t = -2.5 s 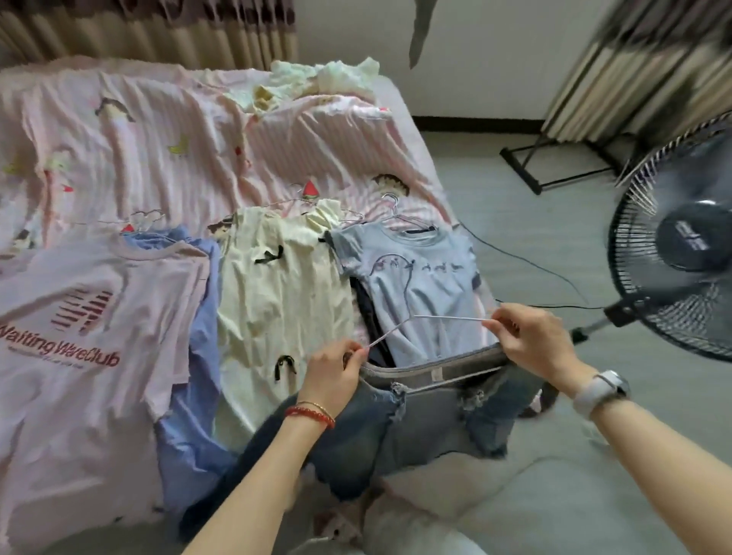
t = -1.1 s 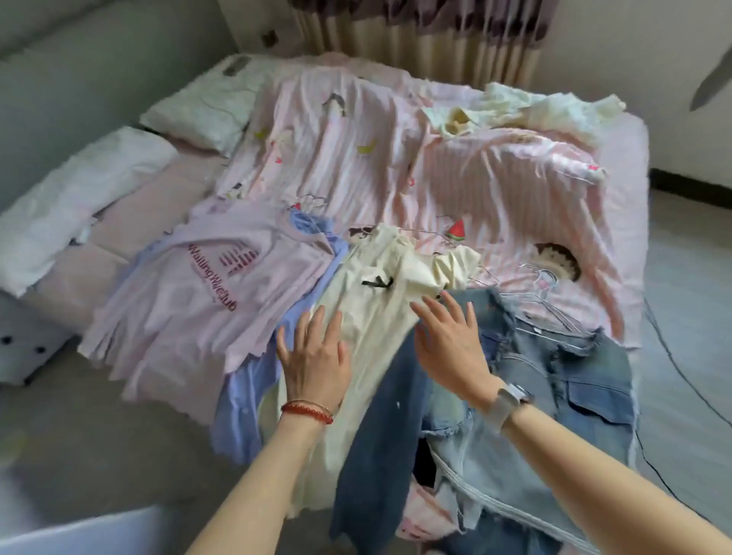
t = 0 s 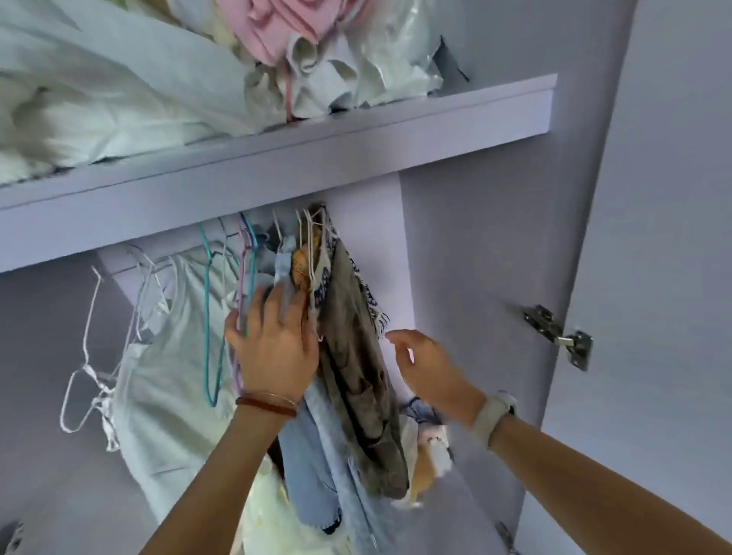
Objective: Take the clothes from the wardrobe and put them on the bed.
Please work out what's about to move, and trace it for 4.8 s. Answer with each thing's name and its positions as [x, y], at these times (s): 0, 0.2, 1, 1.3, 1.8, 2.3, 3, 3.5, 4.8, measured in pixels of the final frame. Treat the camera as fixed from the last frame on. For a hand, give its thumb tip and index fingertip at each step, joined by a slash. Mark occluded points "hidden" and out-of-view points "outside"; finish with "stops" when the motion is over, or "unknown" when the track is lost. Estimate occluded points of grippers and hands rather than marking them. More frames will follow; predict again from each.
left hand: [304, 321]/[296, 300] [285, 324]/[266, 310] [312, 322]/[308, 305] [437, 379]/[431, 350] outside unknown
right hand: [400, 343]/[385, 333] [329, 289]/[322, 281] [425, 287]/[431, 312] [547, 415]/[571, 461] unknown

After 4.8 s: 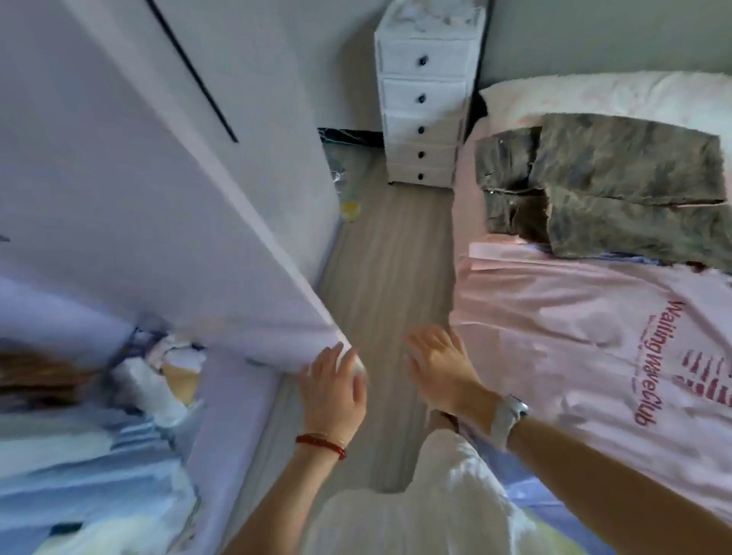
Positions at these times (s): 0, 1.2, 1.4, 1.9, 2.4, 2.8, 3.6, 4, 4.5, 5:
left hand: [356, 379]/[357, 359] outside outside outside [173, 412]/[210, 395] outside unknown
right hand: [408, 360]/[402, 351] outside outside outside [268, 536]/[291, 515] outside unknown

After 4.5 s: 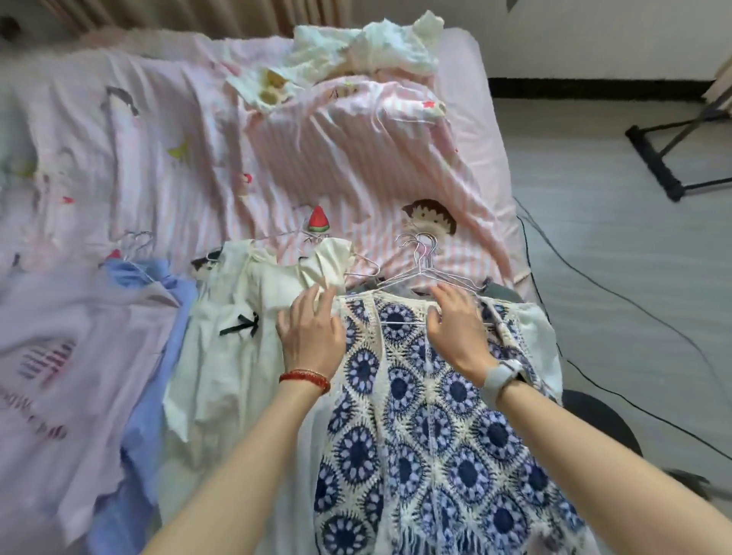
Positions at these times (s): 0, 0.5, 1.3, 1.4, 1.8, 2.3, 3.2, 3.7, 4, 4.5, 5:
left hand: [332, 316]/[331, 288] outside unknown
right hand: [427, 307]/[426, 278] outside unknown

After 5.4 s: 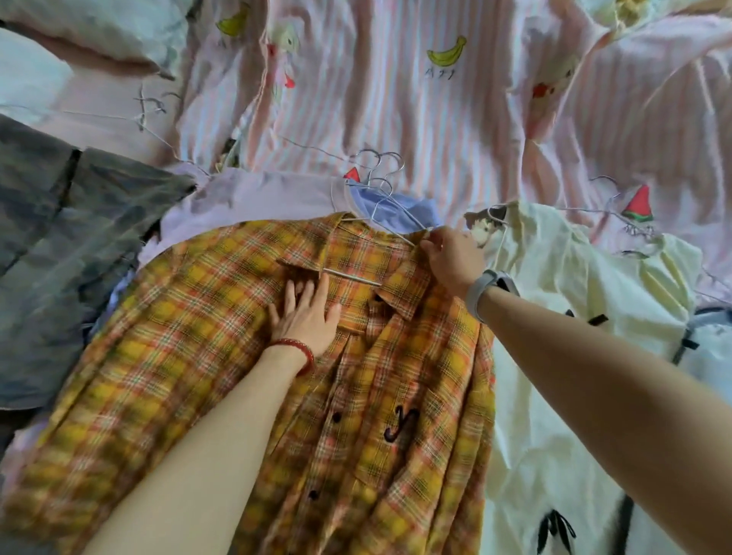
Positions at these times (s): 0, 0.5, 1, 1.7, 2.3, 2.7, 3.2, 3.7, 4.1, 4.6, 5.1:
left hand: [335, 300]/[322, 270] [295, 346]/[281, 302] outside unknown
right hand: [425, 239]/[430, 237] [443, 285]/[433, 244] outside unknown

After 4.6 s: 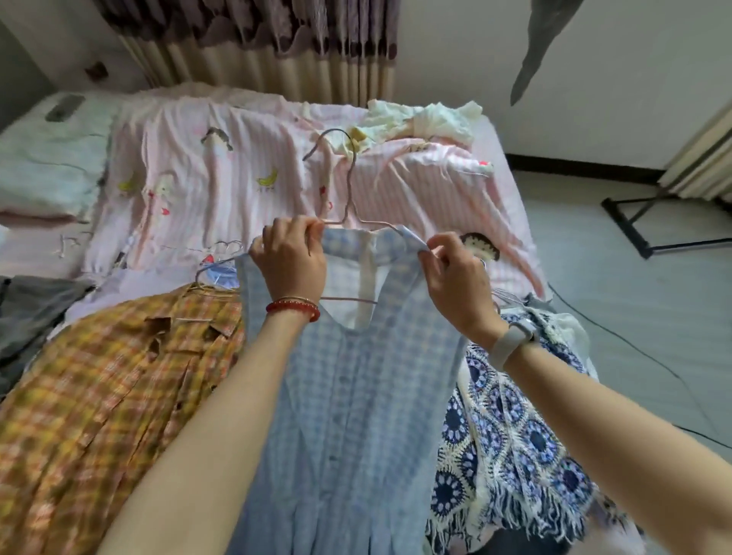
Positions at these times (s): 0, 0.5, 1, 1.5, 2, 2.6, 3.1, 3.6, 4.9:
left hand: [315, 224]/[313, 230] [365, 289]/[356, 271] [355, 291]/[349, 278] [137, 457]/[111, 423] unknown
right hand: [422, 247]/[428, 245] [403, 245]/[404, 245] [404, 257]/[402, 250] [254, 346]/[243, 329] unknown

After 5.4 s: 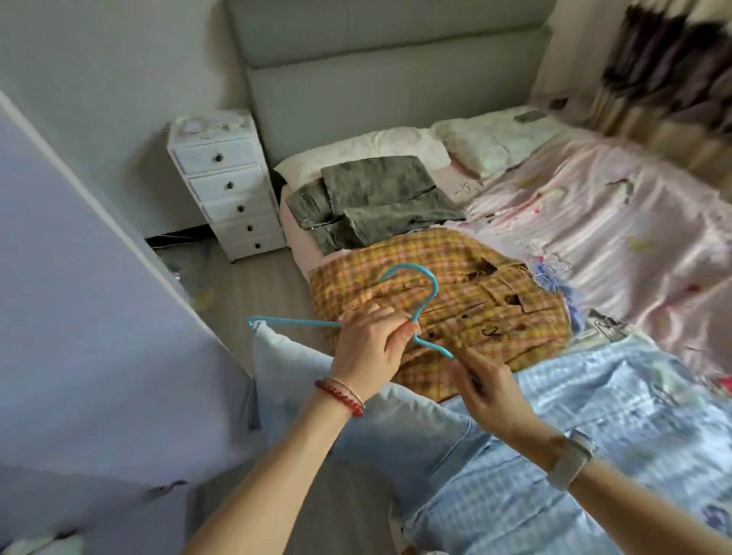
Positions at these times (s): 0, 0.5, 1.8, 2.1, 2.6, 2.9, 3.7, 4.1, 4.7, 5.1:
left hand: [410, 318]/[410, 332] [405, 244]/[397, 258] [392, 185]/[386, 174] [404, 213]/[399, 206] [388, 179]/[386, 169] [365, 223]/[362, 226] outside unknown
right hand: [450, 359]/[451, 380] [420, 287]/[416, 298] [455, 135]/[453, 139] [458, 176]/[454, 173] [438, 176]/[439, 175] [396, 209]/[393, 209] outside unknown

